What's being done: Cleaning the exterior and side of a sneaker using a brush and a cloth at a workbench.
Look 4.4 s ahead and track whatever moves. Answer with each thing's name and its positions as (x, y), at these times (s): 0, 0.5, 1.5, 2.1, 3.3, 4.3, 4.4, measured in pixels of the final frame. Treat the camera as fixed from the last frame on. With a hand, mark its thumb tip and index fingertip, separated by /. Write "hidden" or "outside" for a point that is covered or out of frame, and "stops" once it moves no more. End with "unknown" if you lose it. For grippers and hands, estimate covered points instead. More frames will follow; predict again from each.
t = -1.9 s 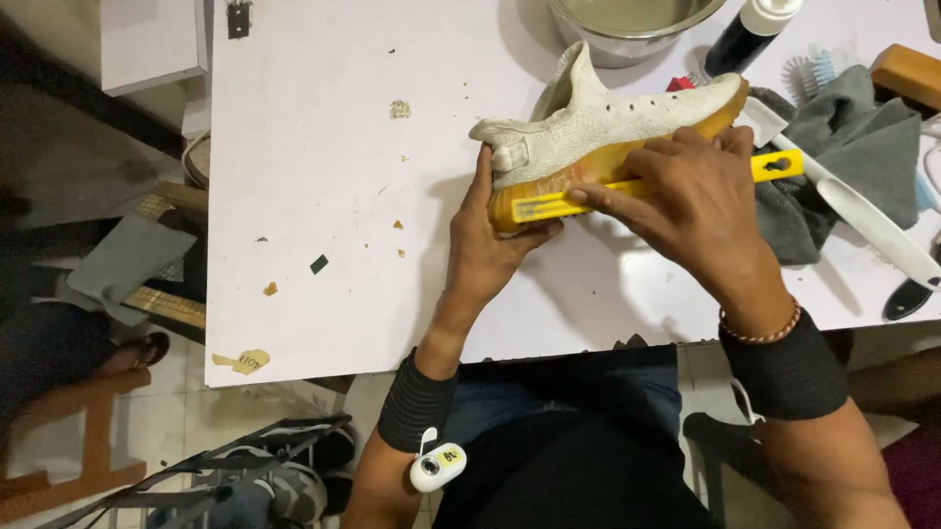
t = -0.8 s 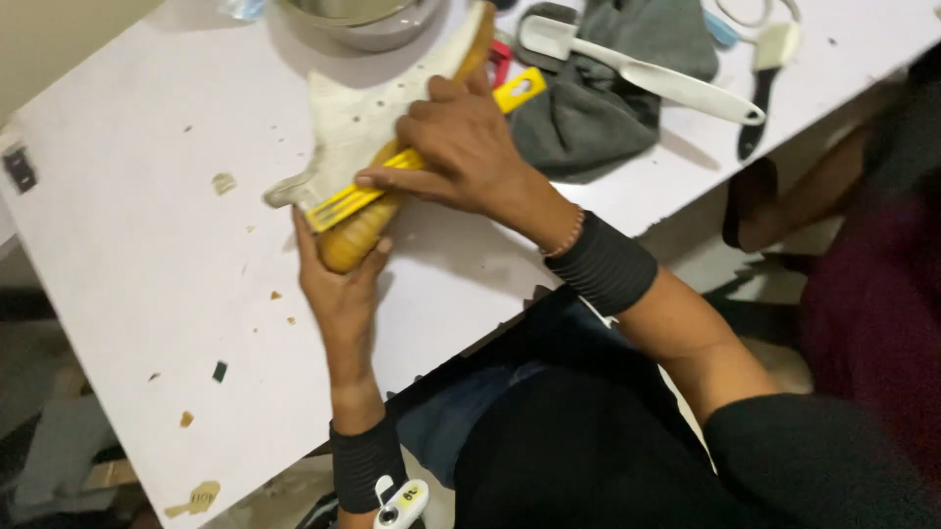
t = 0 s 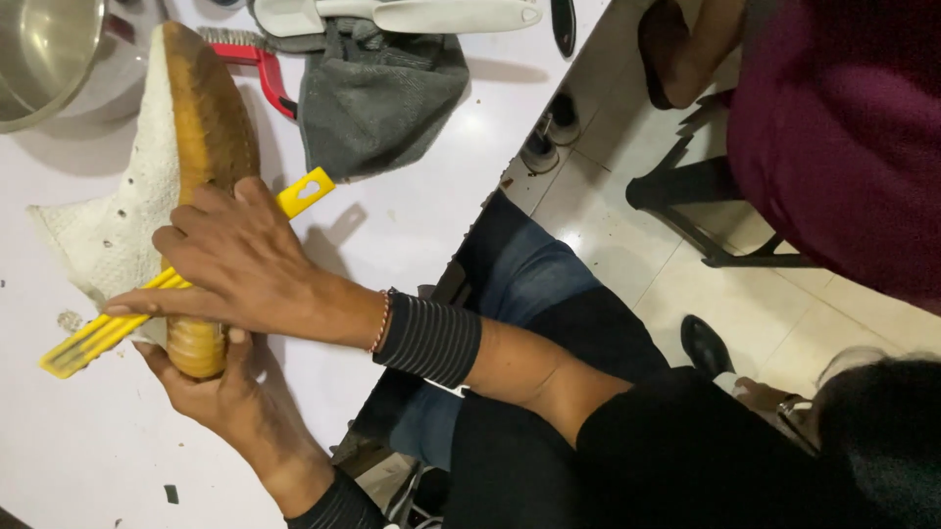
white sneaker with amber sole: (159, 191) (146, 195) (143, 205) (151, 201) stops
yellow scrub brush: (184, 273) (192, 289) (188, 305) (180, 306) (184, 306) (181, 300) (181, 299)
left hand: (240, 319)/(135, 310) (238, 305)/(128, 321) (152, 341)/(174, 294) (216, 300)/(138, 307) (230, 305)/(126, 323) stops
right hand: (118, 314)/(193, 264) (141, 334)/(209, 278) (164, 331)/(119, 300) (149, 327)/(200, 284) (151, 319)/(206, 286) (147, 322)/(210, 283) (145, 323)/(211, 280)

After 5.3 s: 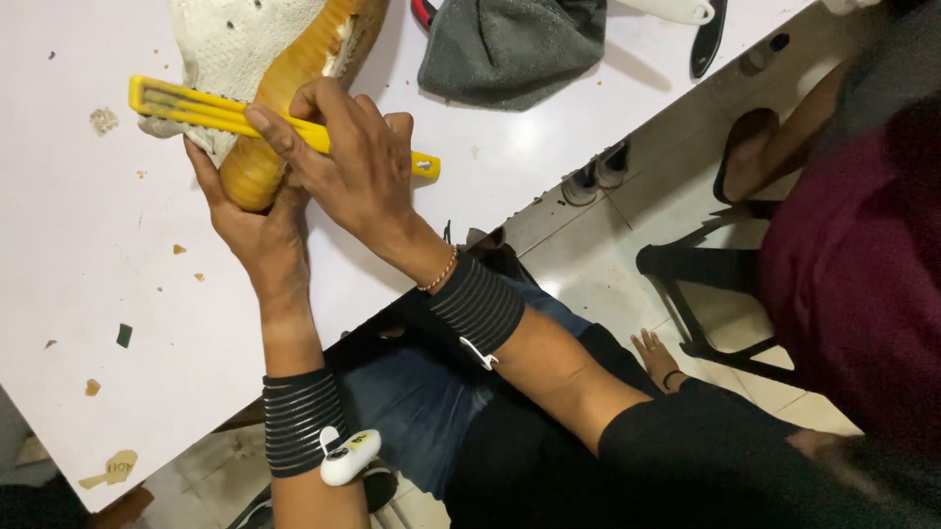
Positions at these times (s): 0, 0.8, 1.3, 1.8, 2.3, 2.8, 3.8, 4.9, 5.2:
white sneaker with amber sole: (279, 41) (268, 52) (272, 47) (268, 55) (268, 59) (252, 136) stops
right hand: (258, 123)/(304, 128) (263, 120)/(305, 125) (272, 127)/(307, 123) (273, 131)/(309, 126) (270, 128)/(302, 122) (270, 136)/(298, 126) stops

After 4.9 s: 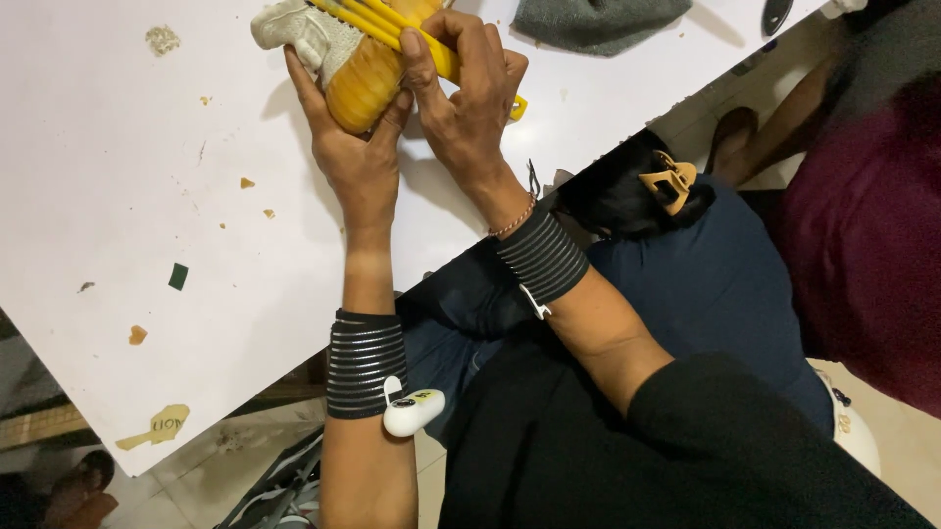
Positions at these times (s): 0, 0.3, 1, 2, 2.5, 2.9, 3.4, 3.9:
white sneaker with amber sole: (353, 56) (354, 57) (354, 54) (356, 54) (354, 54) (355, 55) (357, 54) (377, 7)
yellow scrub brush: (412, 40) (412, 39) (412, 38) (413, 40) (412, 39) (412, 40) (413, 40) (477, 37)
right hand: (409, 43)/(424, 41) (410, 43)/(425, 43) (411, 43)/(424, 38) (409, 42)/(424, 42) (410, 44)/(425, 41) (411, 43)/(425, 40) (411, 43)/(425, 40) (466, 33)/(481, 36)

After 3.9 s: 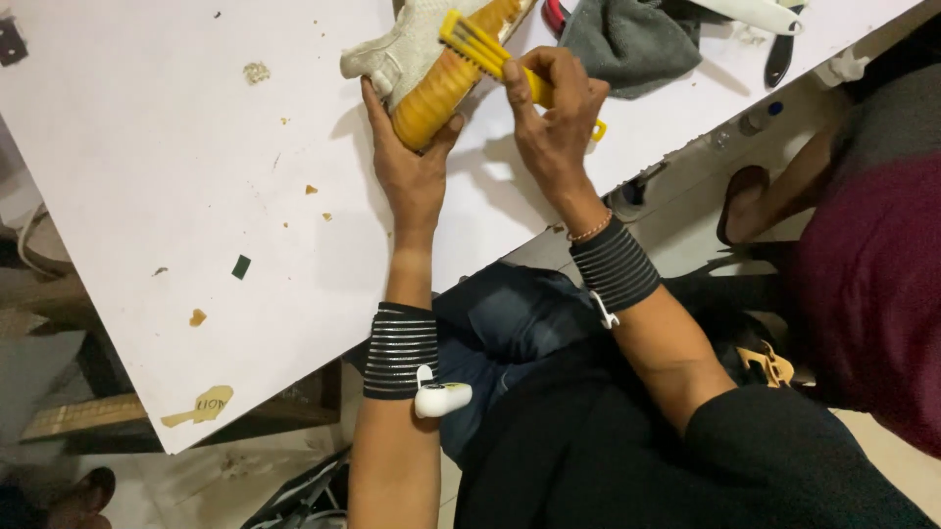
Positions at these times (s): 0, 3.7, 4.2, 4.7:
white sneaker with amber sole: (438, 51) (413, 85) (429, 43) (455, 18)
yellow scrub brush: (519, 76) (585, 100) stops
left hand: (460, 115)/(363, 80) (466, 122)/(374, 65) (467, 94)/(359, 54) (463, 107)/(363, 68)

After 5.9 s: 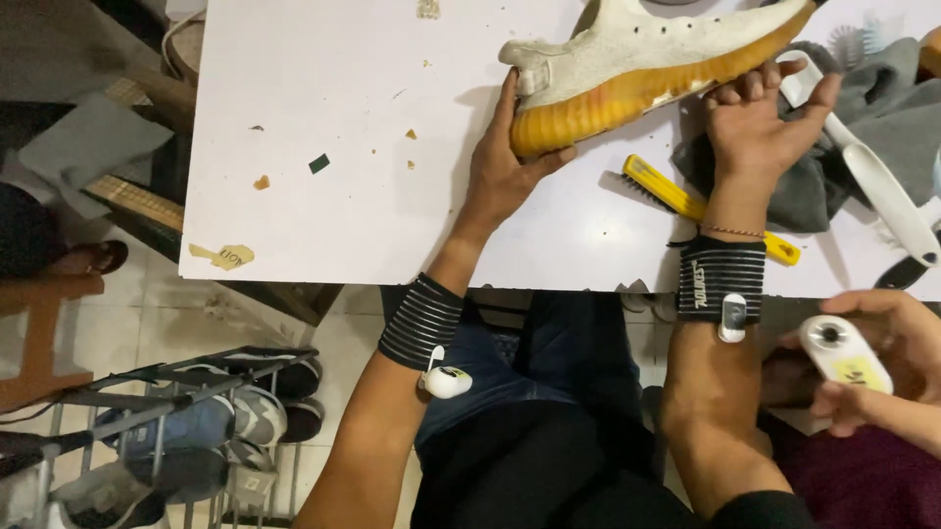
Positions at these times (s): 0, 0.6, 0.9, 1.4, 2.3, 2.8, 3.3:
white sneaker with amber sole: (644, 66) (617, 88) (612, 97) (609, 93) (592, 102) (584, 124) (582, 117)
left hand: (575, 151)/(510, 71) (574, 158)/(510, 74) (577, 161)/(513, 75) (575, 160)/(510, 75) (567, 144)/(503, 72) (570, 147)/(528, 88) (569, 150)/(503, 81)
right hand: (836, 77)/(798, 67) (826, 81)/(776, 83) (820, 85)/(772, 81) (816, 81)/(767, 82) (817, 76)/(772, 79) (792, 92)/(763, 87) unknown

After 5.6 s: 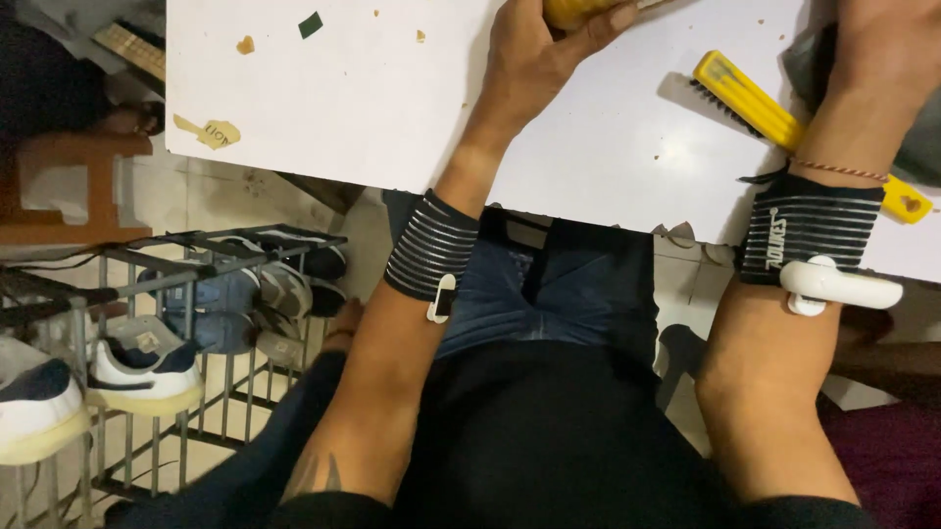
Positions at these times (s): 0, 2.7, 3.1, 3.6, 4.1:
white sneaker with amber sole: (585, 10) outside outside outside outside
left hand: (626, 27)/outside (610, 14)/outside (612, 18)/outside (629, 21)/outside (613, 30)/outside

